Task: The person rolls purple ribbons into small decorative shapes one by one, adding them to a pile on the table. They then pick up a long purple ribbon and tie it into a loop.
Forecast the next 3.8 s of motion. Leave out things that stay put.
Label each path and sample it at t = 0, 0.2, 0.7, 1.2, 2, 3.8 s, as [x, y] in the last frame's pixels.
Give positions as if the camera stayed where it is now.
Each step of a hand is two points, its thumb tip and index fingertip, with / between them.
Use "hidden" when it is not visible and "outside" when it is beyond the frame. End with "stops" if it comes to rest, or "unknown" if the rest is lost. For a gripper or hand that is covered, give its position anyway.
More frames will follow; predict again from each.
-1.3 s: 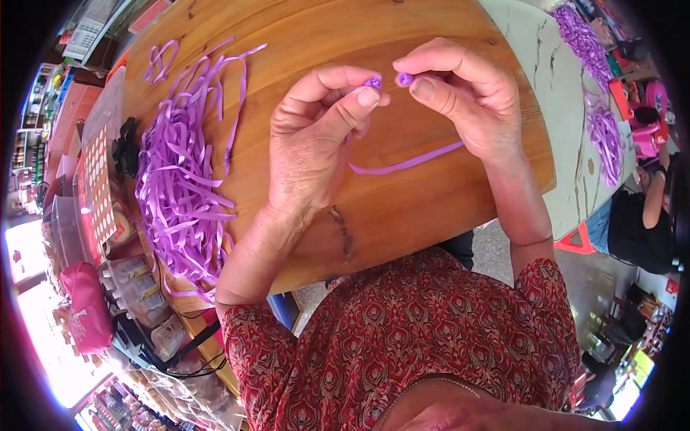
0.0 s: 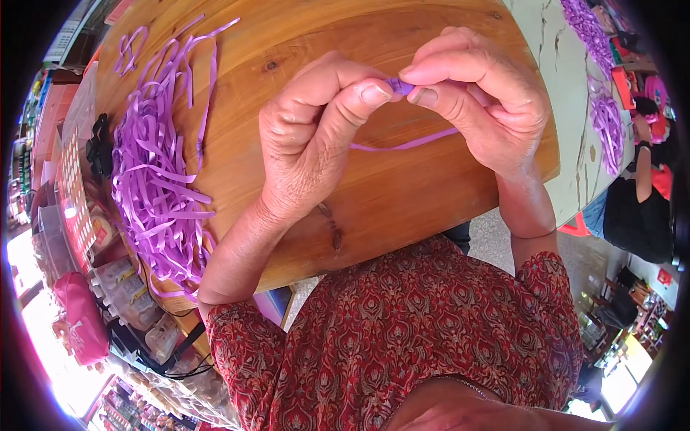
purple ribbon with clasp ends: [410, 144] [408, 145] [406, 146] [403, 145] [408, 145] [415, 160]
left hand: [374, 88]/[385, 86] [383, 97]/[390, 99] [387, 96]/[393, 100] [396, 97]/[394, 101] [385, 107]/[381, 107] [391, 114]/[388, 107]
right hand: [413, 94]/[413, 71] [413, 102]/[415, 78] [416, 101]/[414, 77] [416, 97]/[413, 80] [408, 120]/[406, 87] [417, 110]/[406, 79]

